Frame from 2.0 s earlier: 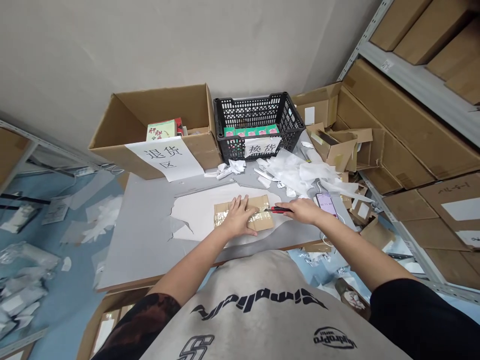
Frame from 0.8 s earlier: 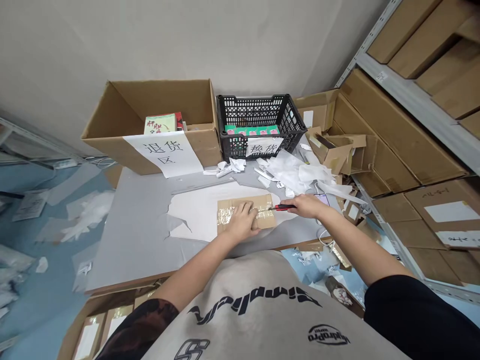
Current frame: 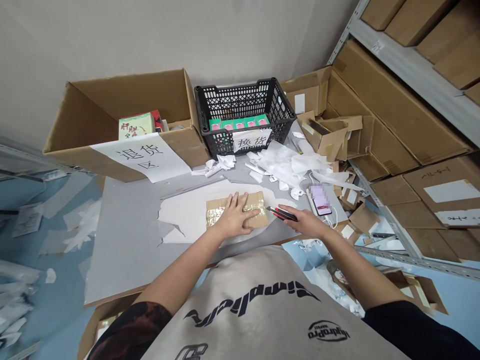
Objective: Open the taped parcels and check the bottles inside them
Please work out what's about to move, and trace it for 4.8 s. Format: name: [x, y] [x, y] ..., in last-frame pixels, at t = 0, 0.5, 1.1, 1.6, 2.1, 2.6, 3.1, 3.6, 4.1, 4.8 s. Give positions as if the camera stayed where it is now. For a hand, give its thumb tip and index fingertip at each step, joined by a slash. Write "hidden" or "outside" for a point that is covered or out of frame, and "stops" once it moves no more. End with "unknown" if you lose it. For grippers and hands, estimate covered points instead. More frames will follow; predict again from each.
left hand: [251, 230]/[259, 211] [252, 231]/[259, 212] [252, 231]/[259, 212] [252, 231]/[258, 213] [252, 230]/[259, 211] [253, 230]/[254, 204] [246, 231]/[247, 200] stops
right hand: [286, 221]/[280, 207] [283, 222]/[276, 209] [281, 223]/[275, 209] [281, 223]/[275, 211] [282, 225]/[275, 211] [286, 221]/[280, 206] [277, 219]/[267, 212] [283, 217]/[271, 210] [280, 226]/[272, 213] [283, 224]/[274, 213]

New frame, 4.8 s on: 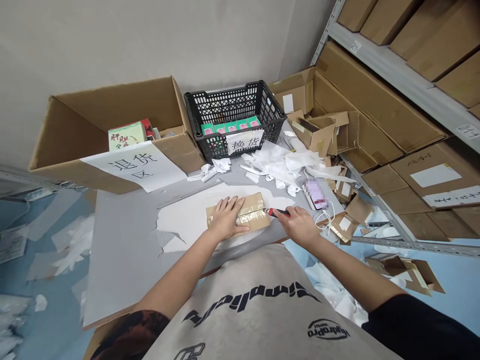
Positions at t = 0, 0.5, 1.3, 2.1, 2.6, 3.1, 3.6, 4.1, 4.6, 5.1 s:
small taped cardboard parcel: [238, 215] [238, 215] [237, 215] [224, 221] stops
red and black utility knife: [281, 213] [282, 212] [300, 198] [275, 223] stops
right hand: [283, 220]/[274, 210] [281, 215]/[273, 207] [297, 202]/[291, 193] [268, 217]/[263, 207] stops

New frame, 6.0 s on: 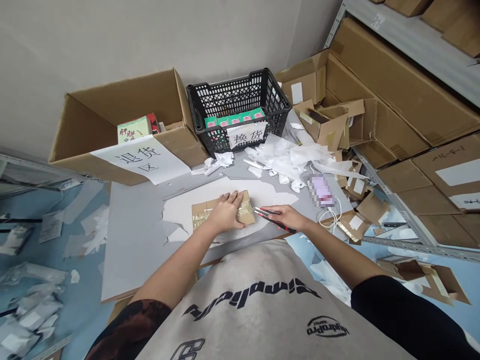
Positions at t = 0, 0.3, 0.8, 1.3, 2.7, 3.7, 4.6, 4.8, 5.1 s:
left hand: [244, 228]/[242, 194] [244, 229]/[244, 195] [244, 230]/[243, 196] [244, 230]/[245, 206] [244, 231]/[246, 196] stops
right hand: [267, 216]/[261, 208] [267, 215]/[261, 208] [273, 216]/[266, 208] [270, 223]/[263, 214] [275, 225]/[264, 218] [276, 221]/[263, 217] [272, 221]/[262, 216] [273, 218]/[264, 209] [275, 225]/[264, 216]

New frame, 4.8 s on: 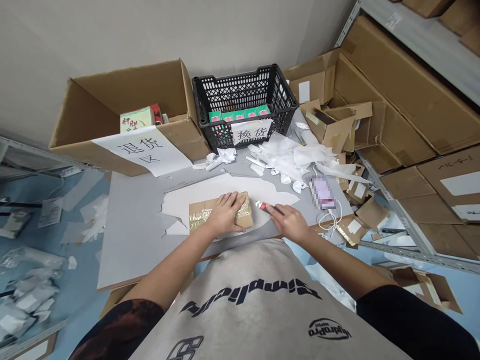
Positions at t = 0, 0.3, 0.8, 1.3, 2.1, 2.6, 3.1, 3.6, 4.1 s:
small taped cardboard parcel: [221, 215] [221, 214] [221, 215] [220, 214] [220, 215] [220, 215] [222, 200] [221, 199] [233, 200]
red and black utility knife: [271, 211] [270, 217] [266, 216] [261, 219] [262, 217] [261, 214] [269, 188] [244, 213] [264, 184]
left hand: [244, 231]/[245, 196] [244, 230]/[244, 195] [243, 231]/[244, 196] [245, 229]/[243, 194] [246, 229]/[242, 194] [246, 230]/[243, 195] [230, 225]/[249, 205] [224, 205]/[208, 192] [236, 219]/[230, 182]
right hand: [273, 217]/[264, 208] [275, 224]/[264, 214] [268, 221]/[259, 213] [263, 225]/[258, 212] [263, 221]/[257, 209] [262, 218]/[258, 206] [258, 197]/[263, 191] [236, 219]/[241, 217] [252, 188]/[258, 187]

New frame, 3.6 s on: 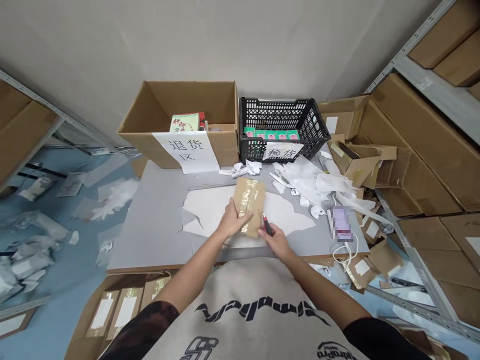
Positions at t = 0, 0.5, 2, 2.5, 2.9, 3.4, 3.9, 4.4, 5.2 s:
small taped cardboard parcel: [248, 207] [258, 211] [239, 213] stops
red and black utility knife: [268, 226] [290, 202] [287, 225] [285, 228] stops
left hand: [252, 214]/[236, 198] [259, 229]/[258, 193] [253, 234]/[261, 201] stops
right hand: [261, 230]/[263, 229] [279, 203]/[283, 204] [279, 220]/[277, 209] [278, 222]/[275, 211] [279, 226]/[276, 214] [280, 229]/[277, 218] [280, 227]/[277, 215] [281, 229]/[277, 218] [275, 227]/[273, 216]

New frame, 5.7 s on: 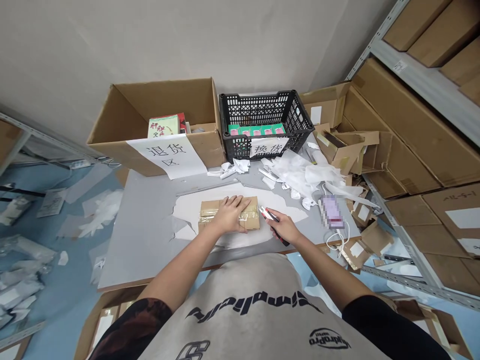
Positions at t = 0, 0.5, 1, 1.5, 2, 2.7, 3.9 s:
red and black utility knife: [275, 226] [276, 227] [278, 229] [277, 219] [276, 216] [277, 212] [276, 223]
left hand: [245, 234]/[249, 200] [245, 234]/[249, 200] [246, 234]/[250, 200] [246, 234]/[250, 201] [245, 234]/[250, 202] [245, 234]/[251, 202] [224, 217]/[226, 204]
right hand: [268, 220]/[267, 209] [267, 221]/[266, 209] [270, 225]/[266, 213] [276, 224]/[264, 217] [272, 221]/[261, 213] [273, 216]/[264, 207] [241, 235]/[236, 219]

